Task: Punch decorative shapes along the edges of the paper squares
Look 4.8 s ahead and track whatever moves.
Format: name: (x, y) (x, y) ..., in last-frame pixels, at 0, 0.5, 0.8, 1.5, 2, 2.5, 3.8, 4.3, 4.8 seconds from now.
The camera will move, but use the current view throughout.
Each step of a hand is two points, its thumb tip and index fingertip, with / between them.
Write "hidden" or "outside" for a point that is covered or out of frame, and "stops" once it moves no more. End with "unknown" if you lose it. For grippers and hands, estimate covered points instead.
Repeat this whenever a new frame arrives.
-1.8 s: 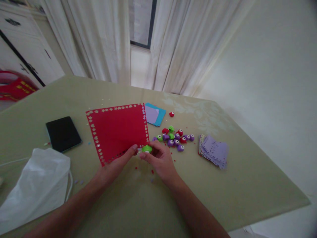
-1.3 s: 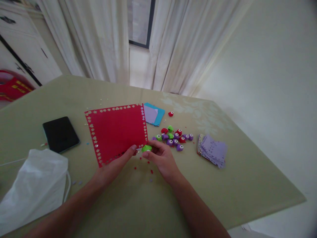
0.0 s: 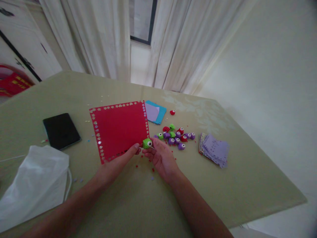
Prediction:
red paper square with punched border: (120, 130) (122, 131) (122, 131) (122, 131) (123, 131) (123, 132) (117, 128) (117, 129) (133, 132)
green craft punch: (147, 143) (149, 145) (149, 145) (149, 146) (149, 146) (149, 146) (158, 142) (145, 150) hidden
left hand: (137, 144)/(134, 145) (138, 144)/(135, 146) (138, 145)/(136, 147) (140, 145)/(138, 140) (141, 145)/(137, 139) (142, 146)/(138, 141) (137, 143)/(135, 146) stops
right hand: (153, 140)/(148, 142) (150, 143)/(147, 144) (151, 142)/(148, 143) (149, 142)/(147, 144) (149, 143)/(148, 146) (149, 143)/(148, 146) (162, 135)/(153, 137) (140, 152)/(142, 149) (153, 140)/(153, 145)

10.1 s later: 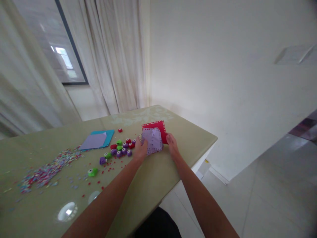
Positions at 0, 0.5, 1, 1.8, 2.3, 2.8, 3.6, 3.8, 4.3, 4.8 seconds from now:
red paper square with punched border: (158, 129) (158, 130) (160, 128) (162, 98) (155, 136) stops
stack of punched paper squares, lilac on top: (152, 141) (157, 143) (160, 139) (161, 114) (151, 141) stops
left hand: (148, 136)/(146, 134) (155, 144)/(149, 136) (158, 146)/(155, 138) (154, 121)/(153, 118) (151, 137)/(145, 134) (96, 168)/(91, 173) (90, 170)/(84, 178) (91, 171)/(85, 178) (91, 170)/(85, 177) (82, 163)/(70, 177)
right hand: (165, 136)/(163, 136) (158, 145)/(162, 136) (159, 144)/(161, 138) (167, 118)/(165, 120) (162, 136)/(167, 128) (131, 166)/(134, 167) (89, 149)/(94, 147) (85, 146)/(96, 145) (98, 147)/(100, 137) (97, 136)/(99, 133)

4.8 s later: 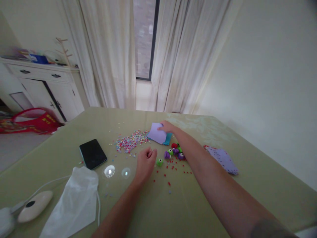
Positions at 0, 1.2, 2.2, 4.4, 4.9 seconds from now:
plain lilac paper square: (158, 133) (177, 121) (202, 117) (185, 142) (171, 142)
left hand: (156, 150)/(148, 158) (145, 143)/(146, 152) unknown
right hand: (157, 128)/(158, 126) (184, 121)/(182, 120) (217, 123)/(211, 118) (235, 170)/(222, 174) (182, 144)/(176, 148)

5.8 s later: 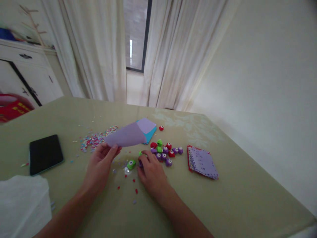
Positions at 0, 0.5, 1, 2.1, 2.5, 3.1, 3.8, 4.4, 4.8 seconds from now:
plain lilac paper square: (126, 136) (131, 140) (125, 139) (130, 146) (134, 143) (136, 144) (131, 147) (131, 151) (130, 149)
purple craft punch: (141, 163) (148, 160) (139, 162) (141, 163) (140, 166) (140, 167) (146, 160) hidden hidden
left hand: (119, 144)/(113, 145) (125, 148)/(122, 147) (128, 152)/(126, 159) (136, 159)/(132, 162) (135, 158)/(135, 160) (138, 158)/(133, 165) (141, 164)/(138, 171) (136, 156)/(133, 169) (135, 156)/(130, 173)
right hand: (139, 166)/(136, 159) (137, 159)/(139, 160) (132, 167)/(133, 162) (131, 170)/(134, 165) (130, 171)/(131, 165) (131, 174)/(133, 168) (145, 155)/(146, 162) (141, 158)/(141, 165) (136, 162)/(137, 170)

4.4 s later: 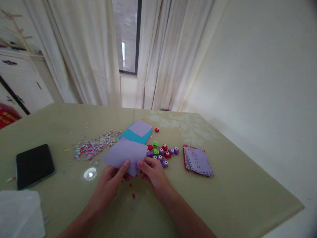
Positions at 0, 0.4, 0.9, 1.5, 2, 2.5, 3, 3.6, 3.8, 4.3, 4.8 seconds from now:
plain lilac paper square: (126, 155) (125, 154) (125, 152) (126, 153) (126, 152) (127, 151) (126, 152) (127, 153) (127, 154) (123, 150) (119, 146)
purple craft punch: hidden hidden hidden (134, 173) (135, 173) (136, 172) (136, 172) (134, 172) (134, 173) (132, 180) (146, 171)
left hand: (132, 160)/(129, 174) (131, 160)/(126, 177) (131, 159)/(126, 179) (130, 159)/(125, 178) (132, 159)/(124, 180) (132, 160)/(125, 180) (132, 159)/(124, 178) (131, 160)/(128, 176) (131, 160)/(129, 174) (125, 156)/(120, 176) (124, 158)/(120, 166)
right hand: (136, 161)/(137, 169) (132, 166)/(134, 173) (132, 167)/(133, 175) (135, 164)/(135, 178) (130, 168)/(130, 179) (129, 167)/(127, 180) (127, 171)/(126, 180) (125, 173)/(126, 181) (123, 175)/(128, 181) (122, 191)/(126, 181) (143, 161)/(142, 160)

